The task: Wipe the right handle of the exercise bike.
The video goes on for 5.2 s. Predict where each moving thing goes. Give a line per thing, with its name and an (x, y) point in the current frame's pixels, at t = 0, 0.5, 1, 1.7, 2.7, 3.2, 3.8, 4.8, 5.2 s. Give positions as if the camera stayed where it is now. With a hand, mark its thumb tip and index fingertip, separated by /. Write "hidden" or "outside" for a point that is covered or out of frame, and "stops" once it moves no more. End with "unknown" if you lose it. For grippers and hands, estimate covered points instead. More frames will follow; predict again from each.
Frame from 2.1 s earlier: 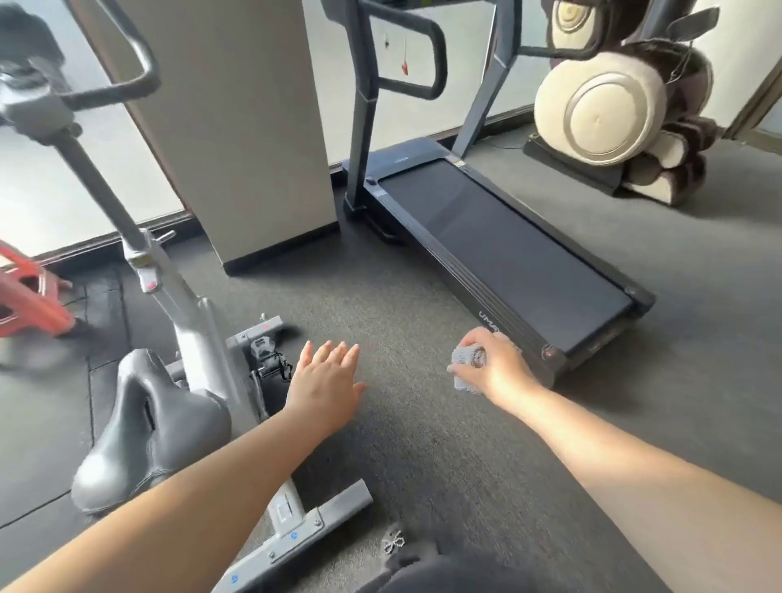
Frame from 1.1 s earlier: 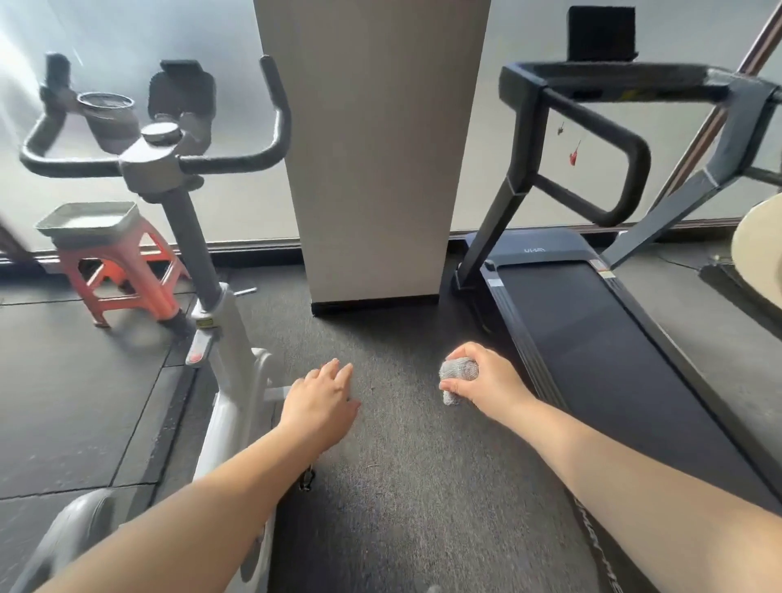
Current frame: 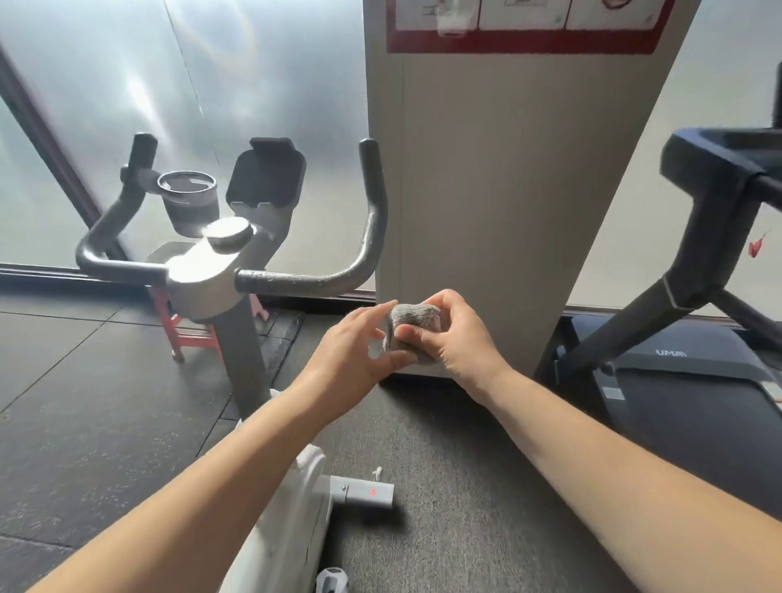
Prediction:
small gray rag: (413, 329) (375, 199) (354, 132) (368, 133) (362, 175) (368, 176) (377, 196) (371, 234) (345, 266)
left hand: (417, 354)/(404, 303) (372, 207)/(364, 181) (355, 135)/(344, 116) (369, 133)/(374, 124) (376, 179)/(361, 174) (370, 190)/(372, 164) (379, 205)/(384, 181) (368, 234)/(380, 225) (341, 272)/(361, 250)
right hand: (394, 330)/(420, 316) (386, 196)/(388, 189) (387, 158)/(377, 140) (402, 169)/(385, 147) (396, 174)/(380, 146) (391, 167)/(378, 141) (382, 165)/(376, 143) (374, 201)/(385, 166) (365, 225)/(387, 189)

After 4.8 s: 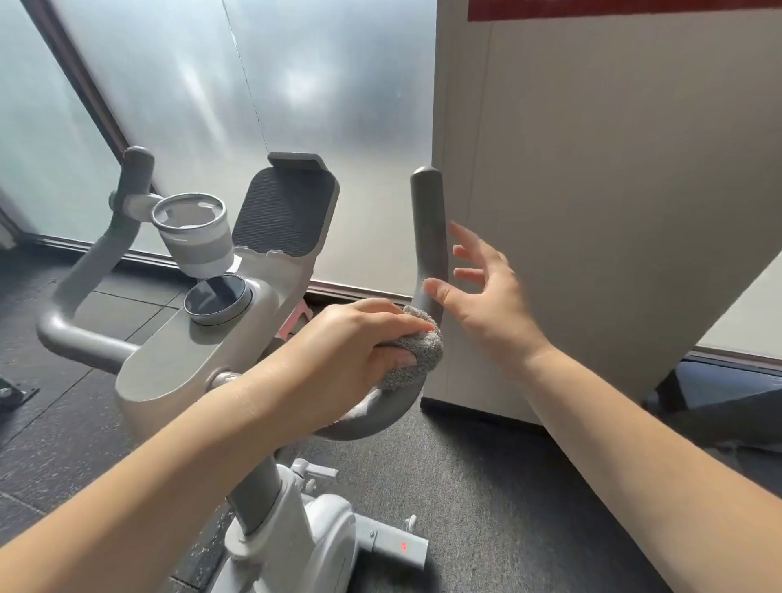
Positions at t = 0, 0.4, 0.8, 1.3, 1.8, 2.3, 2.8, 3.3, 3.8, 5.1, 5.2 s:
small gray rag: (414, 348) (366, 408) (265, 396) (259, 391) (250, 370) (303, 380) (363, 381) (400, 276) (405, 149) (457, 238) (457, 213)
left hand: (410, 354)/(431, 328) (358, 418)/(395, 382) (247, 395)/(285, 372) (255, 391)/(287, 364) (246, 367)/(272, 349) (317, 370)/(318, 368) (387, 367)/(378, 375) (410, 251)/(416, 260) (404, 132)/(407, 124) (439, 250)/(424, 174) (440, 250)/(425, 174)
right hand: (427, 276)/(449, 217) (408, 322)/(449, 259) (400, 335)/(422, 293) (400, 335)/(418, 293) (400, 335)/(418, 292) (411, 332)/(422, 293) (452, 285)/(462, 257) (450, 240)/(453, 218) (456, 204)/(460, 178) (446, 251)/(443, 222) (447, 224)/(454, 197)

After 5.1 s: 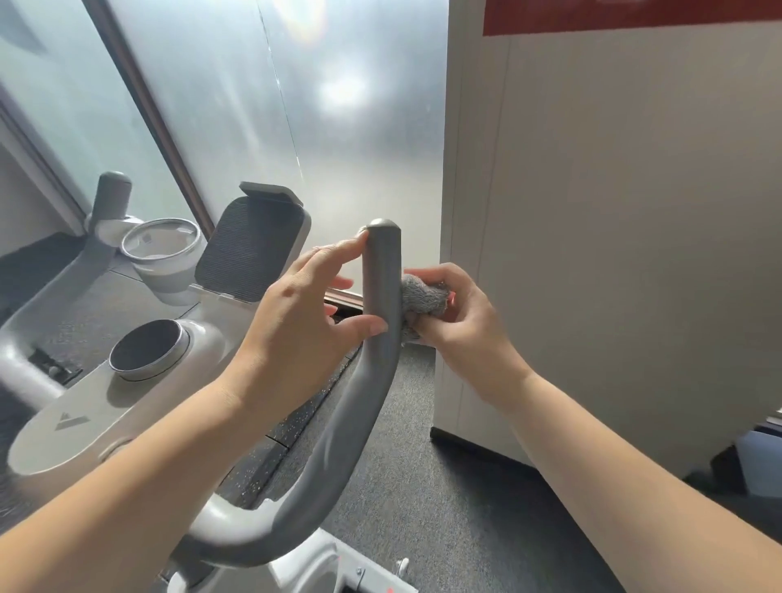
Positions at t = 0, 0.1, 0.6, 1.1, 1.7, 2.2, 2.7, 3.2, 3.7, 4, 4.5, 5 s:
small gray rag: (420, 303) (423, 272) (406, 239) (413, 320) (412, 316) (383, 436) (312, 558) outside (121, 544) (144, 504) (161, 543) (271, 592)
left hand: (386, 323)/(372, 230) (387, 324)/(373, 231) (387, 326)/(367, 230) (384, 321)/(368, 233) (369, 385)/(367, 321) (277, 513)/(306, 442) (139, 550)/(179, 506) (105, 504)/(131, 462) (74, 468)/(122, 452) (56, 460)/(125, 448) (59, 461)/(121, 451) (55, 466)/(122, 455)
right hand: (407, 318)/(403, 283) (412, 284)/(420, 254) (416, 198)/(387, 219) (415, 285)/(383, 282) (410, 283)/(384, 269) (388, 388)/(360, 385) (332, 505)/(313, 492) (214, 586)/(255, 523) (110, 522)/(127, 502) (105, 479)/(138, 455) (145, 519)/(169, 495) (236, 592)/(316, 517)

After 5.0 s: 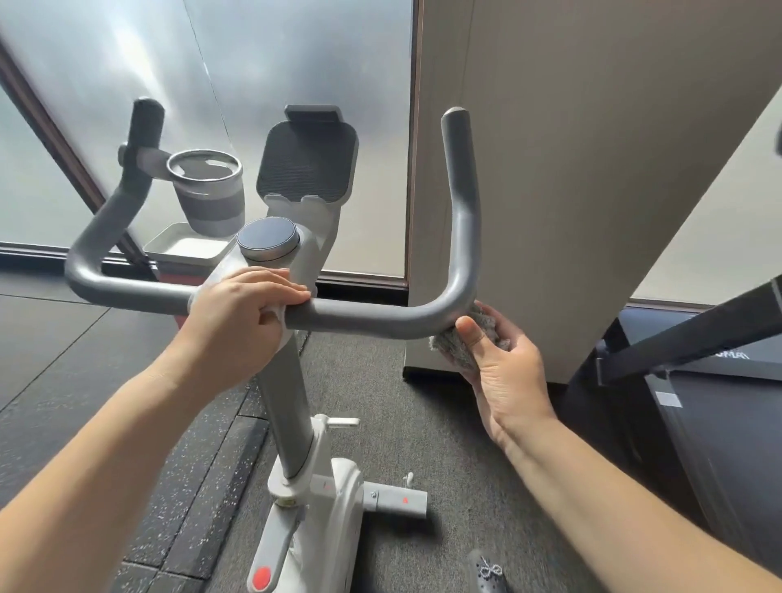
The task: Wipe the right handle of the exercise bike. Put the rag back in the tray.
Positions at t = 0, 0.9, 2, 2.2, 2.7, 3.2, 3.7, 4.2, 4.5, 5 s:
small gray rag: (462, 339) (613, 399) outside outside hidden hidden hidden hidden hidden hidden
left hand: (269, 301)/(305, 298) (458, 444)/(450, 386) outside outside unknown
right hand: (459, 323)/(465, 304) (588, 416)/(601, 362) outside outside unknown

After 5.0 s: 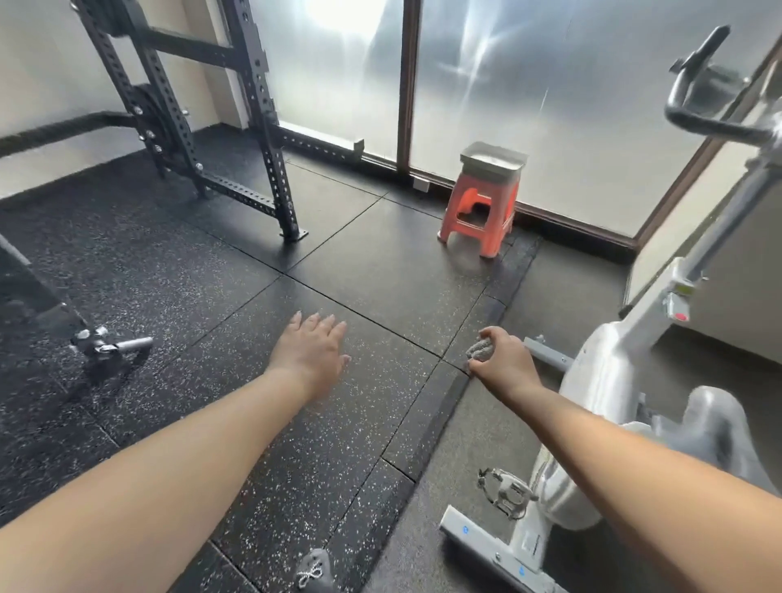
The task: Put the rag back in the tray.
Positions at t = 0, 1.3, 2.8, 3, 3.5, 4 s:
small gray rag: (480, 351) (463, 157) (508, 92) (507, 83) (506, 83) (504, 117)
left hand: (349, 348)/(345, 313) (411, 146)/(415, 133) (483, 87)/(488, 81) (495, 78)/(500, 76) (503, 85)/(505, 83) (503, 112)/(504, 114)
right hand: (472, 363)/(480, 337) (460, 146)/(466, 151) (510, 80)/(512, 87) (510, 69)/(512, 79) (511, 75)/(510, 78) (504, 116)/(504, 120)

